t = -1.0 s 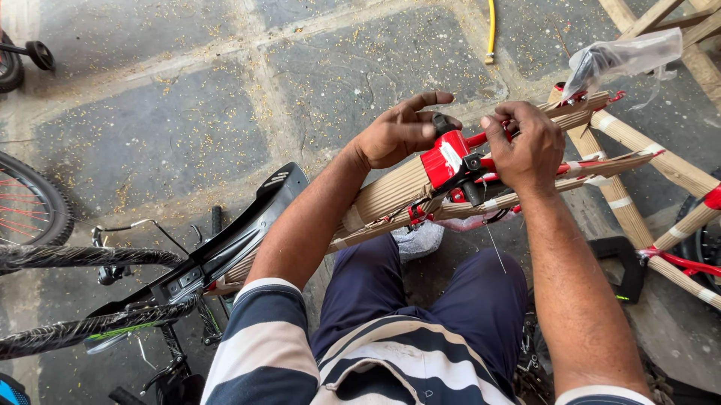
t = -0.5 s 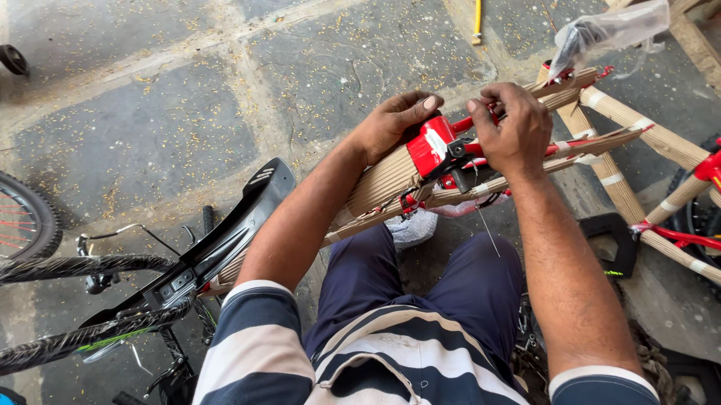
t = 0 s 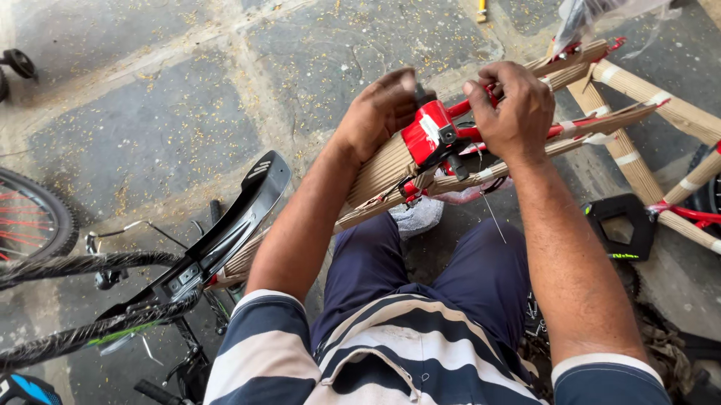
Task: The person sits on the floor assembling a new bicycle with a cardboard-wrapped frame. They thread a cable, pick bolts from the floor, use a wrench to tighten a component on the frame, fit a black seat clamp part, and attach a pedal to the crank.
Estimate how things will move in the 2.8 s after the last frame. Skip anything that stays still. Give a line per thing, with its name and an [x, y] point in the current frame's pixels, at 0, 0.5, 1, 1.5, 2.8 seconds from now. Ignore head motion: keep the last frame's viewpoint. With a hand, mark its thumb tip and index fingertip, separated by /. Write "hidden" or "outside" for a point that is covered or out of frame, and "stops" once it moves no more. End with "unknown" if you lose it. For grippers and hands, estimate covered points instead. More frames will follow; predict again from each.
left hand: [403, 82]/[416, 74] [315, 52]/[376, 36] [399, 81]/[386, 69] [427, 89]/[438, 105] [428, 84]/[433, 83]

